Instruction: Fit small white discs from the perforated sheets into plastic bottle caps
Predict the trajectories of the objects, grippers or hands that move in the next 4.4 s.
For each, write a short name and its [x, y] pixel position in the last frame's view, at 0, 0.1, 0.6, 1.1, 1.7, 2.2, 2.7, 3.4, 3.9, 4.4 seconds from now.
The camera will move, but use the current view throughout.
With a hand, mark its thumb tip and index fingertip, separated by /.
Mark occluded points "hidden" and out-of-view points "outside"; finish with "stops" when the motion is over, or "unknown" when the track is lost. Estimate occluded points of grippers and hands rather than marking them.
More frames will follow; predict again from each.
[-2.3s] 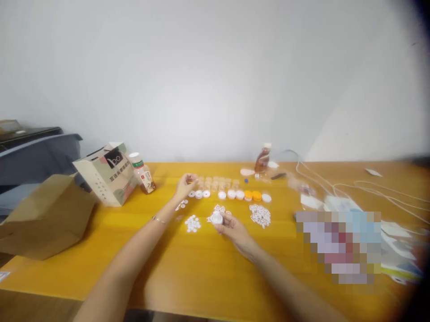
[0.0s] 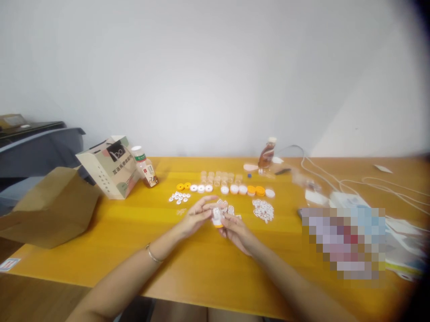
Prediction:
left hand: [212, 212]/[217, 198] [213, 213]/[216, 197] [215, 213]/[218, 208] [210, 207]/[213, 193] [213, 208]/[216, 197] [219, 216]/[222, 212] [219, 215]/[221, 211] [219, 214]/[221, 208] [219, 212]/[219, 205] [221, 215]/[225, 211]
right hand: [221, 218]/[218, 223] [219, 219]/[216, 221] [217, 219]/[214, 220] [217, 220]/[211, 213] [217, 218]/[214, 211] [225, 212]/[222, 212] [225, 210]/[220, 212] [226, 210]/[216, 219] [227, 210]/[215, 218] unknown

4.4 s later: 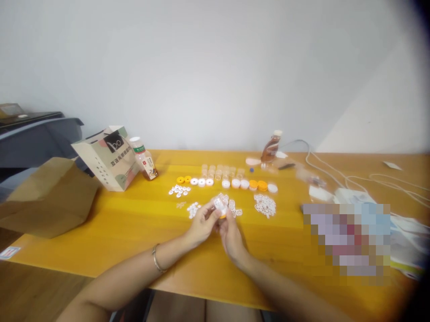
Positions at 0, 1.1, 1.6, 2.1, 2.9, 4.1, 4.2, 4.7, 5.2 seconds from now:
orange cap with white inner assembly: [222, 211] [220, 210] [219, 210] [217, 217] [222, 228] [221, 235] [221, 237] [218, 241] [222, 214]
small clear plastic cup: [218, 205] [216, 204] [216, 205] [210, 215] [214, 228] [213, 237] [213, 239] [211, 245] [217, 210]
left hand: [222, 209]/[226, 205] [218, 208]/[221, 199] [221, 212]/[220, 201] [219, 225]/[221, 212] [225, 234]/[220, 226] [224, 249]/[215, 235] [223, 249]/[213, 236] [220, 248]/[210, 236] [224, 223]/[221, 207]

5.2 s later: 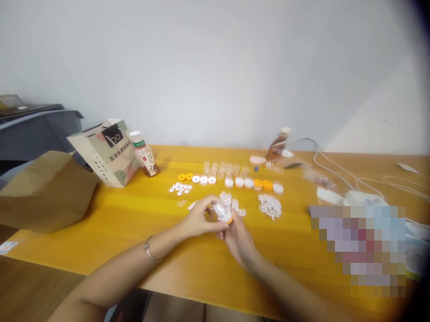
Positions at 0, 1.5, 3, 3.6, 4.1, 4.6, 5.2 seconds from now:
orange cap with white inner assembly: [226, 216] [224, 208] hidden [300, 179] stops
small clear plastic cup: [220, 211] [220, 206] hidden [301, 176] stops
white disc with center hole: hidden hidden hidden hidden [178, 190] [215, 223] [215, 229]
left hand: [228, 226]/[225, 208] [227, 218]/[221, 204] [241, 299]/[254, 249] [212, 234]/[220, 228] [179, 192]/[180, 193] [214, 222]/[213, 222] [193, 191]/[193, 190]
right hand: [231, 207]/[221, 216] [228, 216]/[227, 206] unknown

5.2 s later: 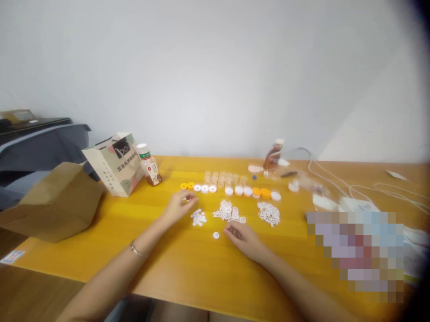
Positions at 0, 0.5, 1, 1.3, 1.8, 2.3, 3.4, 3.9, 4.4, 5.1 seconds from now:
orange cap with center hole: [183, 186] [183, 186] [215, 227] [217, 234] stops
thin small axle pin: hidden hidden hidden hidden hidden [183, 212] hidden hidden [217, 231] [218, 230]
left hand: [195, 199]/[195, 198] [186, 187]/[183, 186] [215, 234]/[216, 223] [217, 240]/[219, 229] unknown
right hand: [226, 230]/[227, 236] [226, 230]/[227, 236] [226, 230]/[226, 235] [226, 230]/[226, 235] [226, 230]/[227, 235] [227, 229]/[227, 234] [220, 240]/[216, 228] [220, 239]/[219, 226] [222, 238]/[220, 226] [223, 237]/[218, 230]

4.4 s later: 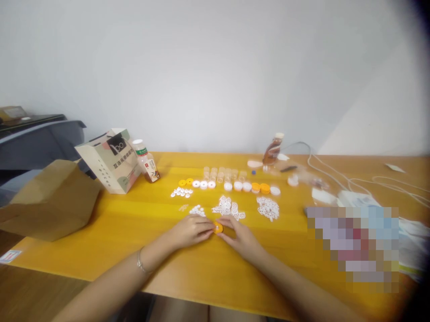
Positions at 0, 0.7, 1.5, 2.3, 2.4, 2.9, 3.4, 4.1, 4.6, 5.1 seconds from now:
orange cap with center hole: [218, 228] [218, 229] [217, 228] [218, 228] [218, 228] [219, 225] [219, 212] stops
thin small axle pin: [216, 227] [217, 226] hidden hidden hidden hidden [216, 209] stops
left hand: [211, 232]/[218, 229] [212, 234]/[219, 228] [213, 235]/[219, 229] [217, 228]/[217, 227] [218, 226]/[217, 226] [215, 226]/[218, 223] [202, 205]/[206, 207] [205, 209]/[204, 211] [197, 211]/[200, 212] unknown
right hand: [221, 233]/[219, 221] [222, 232]/[217, 226] [221, 233]/[216, 228] [221, 233]/[215, 231] [221, 233]/[215, 232] [220, 229]/[220, 223] [219, 215]/[220, 208] [222, 217]/[223, 208] stops

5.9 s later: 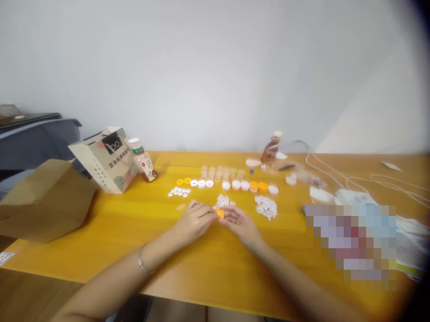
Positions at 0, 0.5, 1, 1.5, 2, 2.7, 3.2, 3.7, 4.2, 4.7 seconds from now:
orange cap with center hole: [220, 214] [221, 213] [222, 214] [223, 215] [223, 215] [219, 221] [218, 223] [217, 222] stops
tiny white disc: [206, 211] [218, 216] [222, 218] [223, 218] [223, 219] hidden hidden hidden hidden hidden
tiny white disc: hidden hidden hidden hidden [189, 214] [219, 216] hidden hidden hidden hidden
left hand: [213, 218]/[219, 218] [211, 215]/[218, 215] [187, 219]/[189, 216] [187, 219]/[190, 220] [183, 219]/[186, 220] [214, 219]/[221, 217] [213, 221]/[218, 219] [212, 224]/[220, 221] [212, 230]/[221, 220] [214, 227]/[223, 213]
right hand: [220, 220]/[221, 209] [221, 219]/[222, 208] [222, 217]/[225, 209] [222, 217]/[224, 210] [223, 216]/[225, 211] [220, 223]/[223, 215] [220, 224]/[222, 222] [220, 224]/[221, 222] [222, 224]/[222, 222] [223, 222]/[227, 210]

